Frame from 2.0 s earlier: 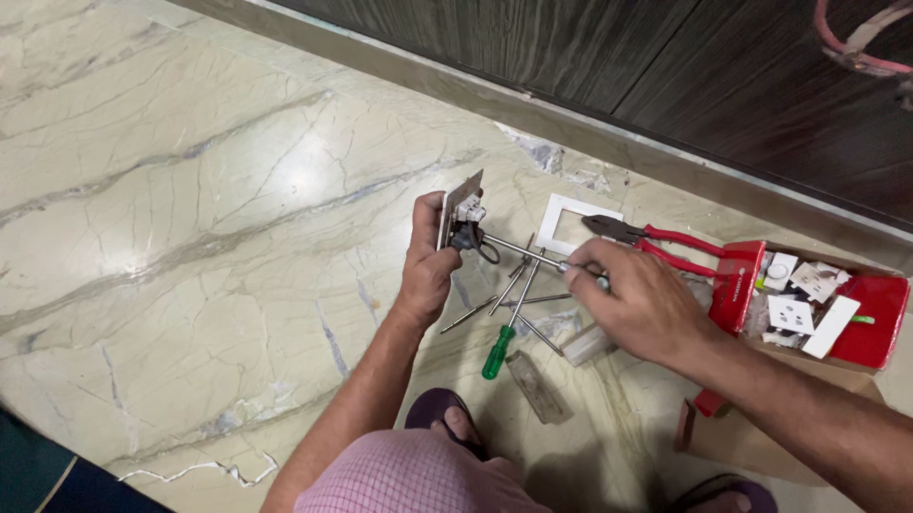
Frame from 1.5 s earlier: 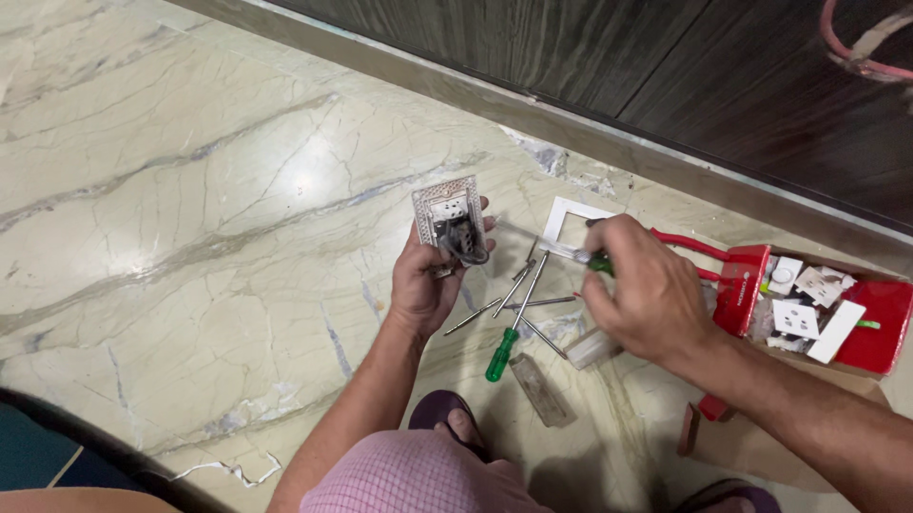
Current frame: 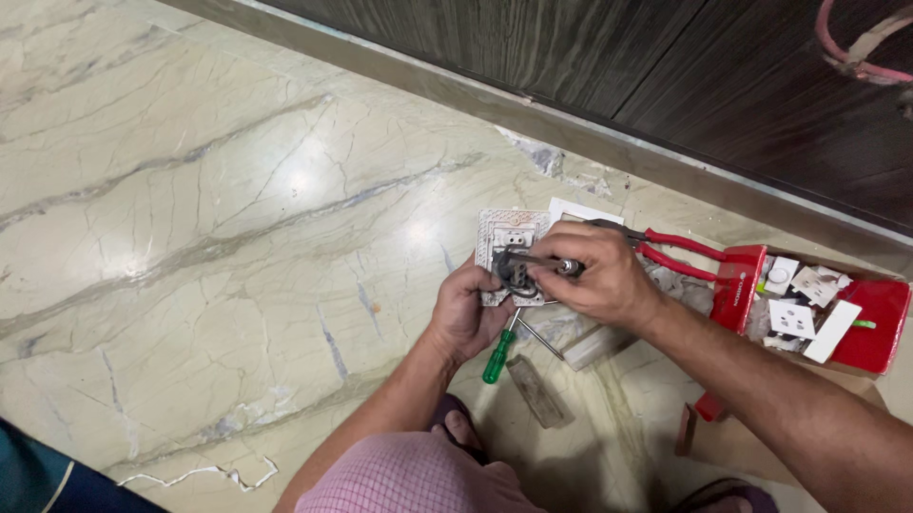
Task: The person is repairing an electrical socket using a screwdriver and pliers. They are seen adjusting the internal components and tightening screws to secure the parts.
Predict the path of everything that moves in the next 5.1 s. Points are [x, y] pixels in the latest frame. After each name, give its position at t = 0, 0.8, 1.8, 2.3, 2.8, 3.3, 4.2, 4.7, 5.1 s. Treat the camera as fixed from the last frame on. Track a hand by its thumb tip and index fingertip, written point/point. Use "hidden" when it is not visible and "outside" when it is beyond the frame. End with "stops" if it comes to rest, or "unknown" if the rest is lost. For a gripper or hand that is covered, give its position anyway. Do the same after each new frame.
white socket plate with black module: [514, 256] [522, 260] [511, 257] [504, 261] [492, 260] [458, 251] [444, 246] stops
dark green screwdriver handle: [565, 266] hidden [624, 294] stops
steel screwdriver bit: [531, 259] hidden hidden hidden hidden [558, 270] stops
left hand: [492, 284]/[516, 240] [493, 276]/[548, 230] [484, 278]/[523, 223] [479, 280]/[517, 230] [468, 280]/[510, 228] [438, 272]/[478, 225] [429, 270]/[461, 220] stops
right hand: [535, 274]/[531, 263] [582, 294]/[584, 280] [555, 319]/[537, 307] [563, 301]/[566, 296] [578, 262]/[567, 264] [570, 282]/[574, 270] [535, 329]/[543, 324] [511, 358]/[488, 339] [516, 337]/[505, 325]

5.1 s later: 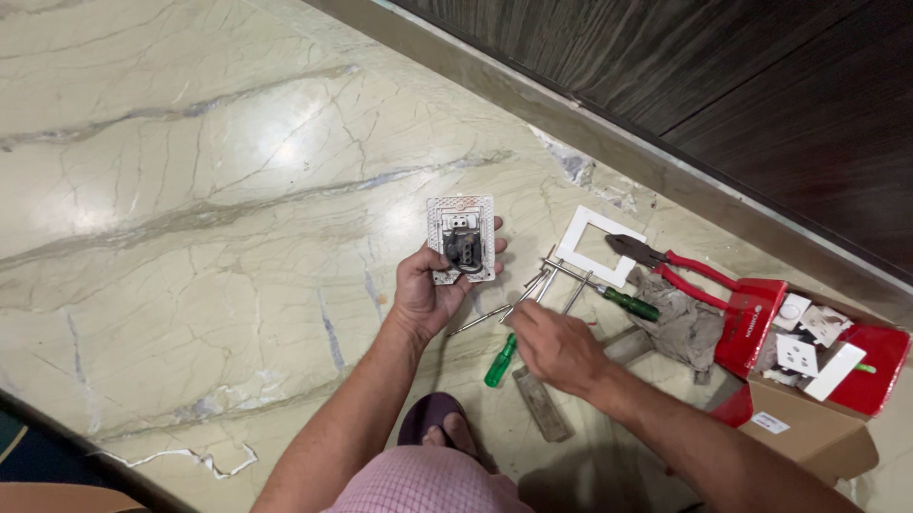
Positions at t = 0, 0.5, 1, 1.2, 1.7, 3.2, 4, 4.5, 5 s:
dark green screwdriver handle: [631, 304] [631, 304] [613, 295] [614, 293] [591, 283] [583, 277] [586, 247] [560, 256] [566, 264]
steel screwdriver bit: [568, 272] [568, 272] [562, 266] [563, 265] [540, 224] [526, 214] [547, 191] [592, 194] [602, 202]
steel screwdriver bit: [485, 316] [466, 327] hidden hidden hidden hidden hidden [623, 234] [624, 233]
left hand: [444, 262]/[481, 215] [440, 256]/[454, 220] [439, 249]/[430, 235] [426, 237]/[414, 214] [587, 257]/[581, 245] [545, 219]/[554, 223] [585, 249]/[600, 233] [577, 264]/[570, 241] [588, 269]/[591, 260]
right hand: [520, 335]/[510, 323] [490, 331]/[487, 321] [607, 300]/[618, 285] [606, 300]/[620, 287] [578, 281]/[597, 272] [573, 280]/[577, 284] [606, 251]/[589, 243] [579, 249]/[585, 241] [586, 250]/[585, 259]

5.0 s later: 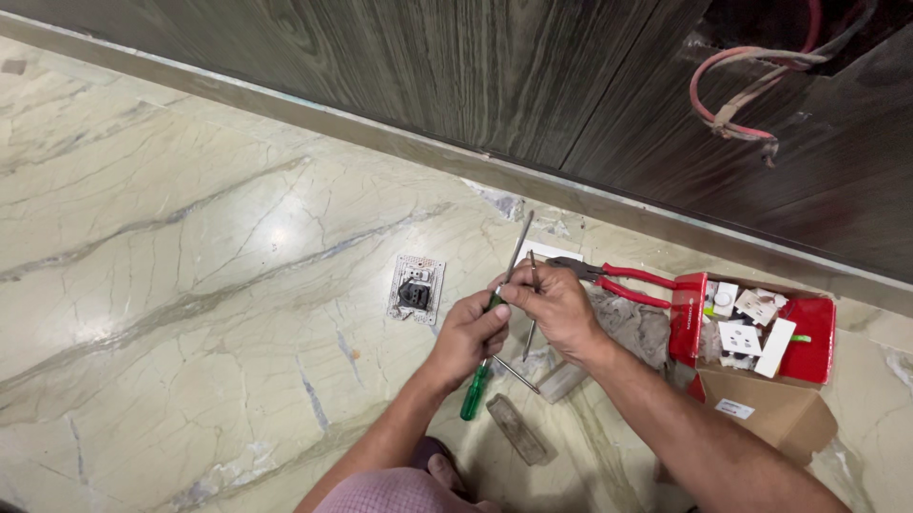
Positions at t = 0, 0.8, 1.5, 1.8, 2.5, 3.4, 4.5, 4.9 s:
dark green screwdriver handle: [492, 304] [493, 305] [476, 294] [491, 302] [488, 309] [489, 309] [468, 303] [484, 293]
steel screwdriver bit: [519, 244] [534, 249] [530, 277] hidden hidden hidden [510, 274] [522, 240]
steel screwdriver bit: [534, 268] [546, 266] [552, 323] stops
left hand: [508, 305]/[512, 296] [504, 306]/[499, 307] [477, 302]/[477, 291] [482, 313]/[492, 300] [497, 314]/[483, 312] [492, 316]/[481, 312] [472, 307]/[468, 321] [484, 304]/[492, 310]
right hand: [505, 288]/[507, 296] [500, 281]/[503, 278] [540, 310]/[544, 300] [507, 308]/[510, 297] [514, 317]/[510, 310] [509, 323]/[517, 308] [535, 287]/[535, 264] [502, 281]/[489, 275]

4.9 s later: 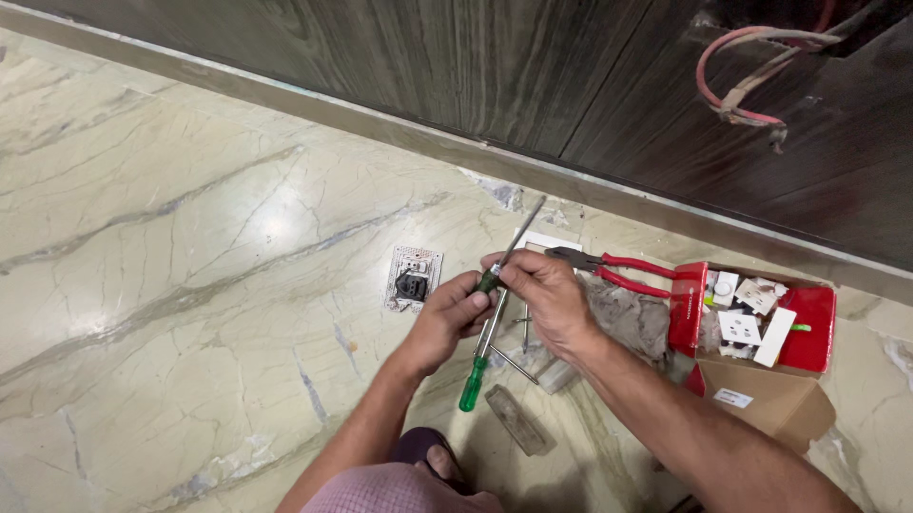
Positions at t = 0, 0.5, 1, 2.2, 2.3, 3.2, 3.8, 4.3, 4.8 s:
dark green screwdriver handle: [485, 284] [482, 290] [476, 294] [563, 382] [554, 362] [576, 402] [597, 398] [592, 378] [597, 400]
steel screwdriver bit: [524, 229] [529, 240] [532, 259] [605, 382] [603, 366] hidden hidden [650, 382] hidden
left hand: [485, 294]/[493, 300] [490, 302]/[489, 305] [480, 305]/[471, 300] [564, 397]/[544, 397] [558, 379]/[545, 370] [590, 416]/[564, 425] [587, 414]/[570, 387] [569, 409]/[562, 367] [629, 405]/[596, 416]
right hand: [503, 271]/[489, 265] [498, 276]/[497, 268] [491, 298]/[492, 301] [628, 391]/[637, 403] [629, 379]/[632, 393] [641, 414]/[644, 419] [625, 416]/[643, 432] [619, 394]/[609, 380] [651, 408]/[659, 403]

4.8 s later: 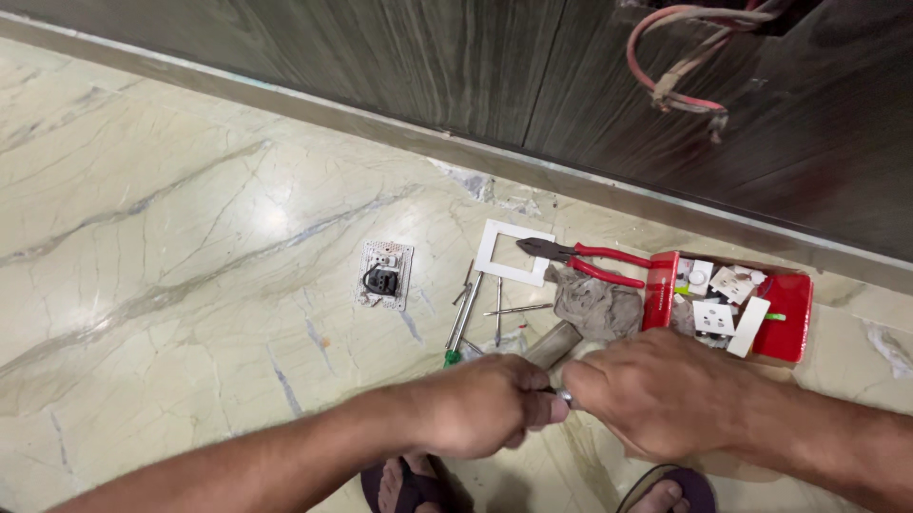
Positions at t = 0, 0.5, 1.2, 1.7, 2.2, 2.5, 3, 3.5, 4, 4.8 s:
dark green screwdriver handle: [546, 395] [550, 372] [418, 322] [415, 307] [429, 311] [426, 314] [430, 315] [433, 310] [429, 300] [422, 298]
steel screwdriver bit: [518, 309] [518, 309] [518, 309] [518, 309] [482, 303] [478, 262] [461, 276] [453, 270] [475, 294] [501, 322]
left hand: [572, 400]/[544, 411] [531, 400]/[526, 384] [427, 331]/[419, 346] [423, 310]/[420, 323] [440, 324]/[445, 319] [440, 326]/[444, 316] [445, 327]/[450, 315] [445, 321]/[451, 313] [436, 310]/[442, 307] [429, 306]/[433, 303]
right hand: [602, 401]/[609, 396] [614, 375]/[621, 367] [586, 310]/[568, 320] [535, 285]/[522, 284] [499, 311]/[506, 306] [492, 256]/[489, 255] [479, 277]/[471, 270] [472, 267]/[465, 262] [505, 287]/[507, 298] [516, 308]/[498, 301]

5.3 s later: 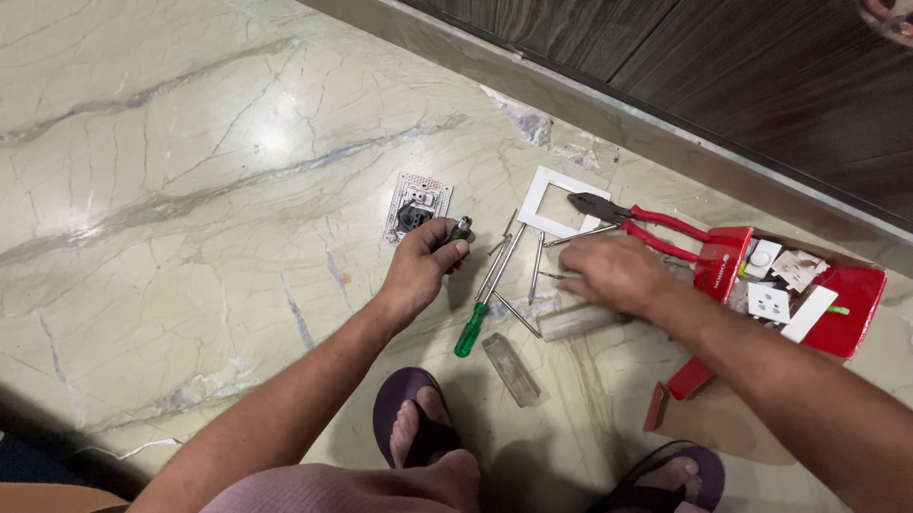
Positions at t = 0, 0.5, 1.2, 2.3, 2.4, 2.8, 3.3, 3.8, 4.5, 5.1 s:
dark green screwdriver handle: [456, 234] [456, 235] [461, 237] [472, 238] [472, 238] [475, 237] [484, 263] [495, 239] [489, 260] [478, 298]
steel screwdriver bit: [518, 315] [518, 315] [518, 315] [547, 211] [544, 211] [539, 216] [536, 221] [550, 180] [539, 184] [514, 213]
left hand: [465, 243]/[467, 245] [466, 246]/[468, 246] [469, 246]/[471, 246] [489, 252]/[492, 232] [489, 252]/[492, 232] [488, 250]/[492, 230] [493, 271]/[505, 261] [506, 243]/[519, 238] [498, 245]/[515, 256] [474, 277]/[497, 288]
right hand: [563, 288]/[573, 273] [568, 270]/[575, 267] [524, 299]/[545, 294] [550, 210]/[543, 208] [545, 210]/[541, 208] [535, 219]/[526, 219] [533, 224]/[526, 230] [516, 225]/[510, 214] [517, 233]/[499, 219] [491, 265]/[468, 264]

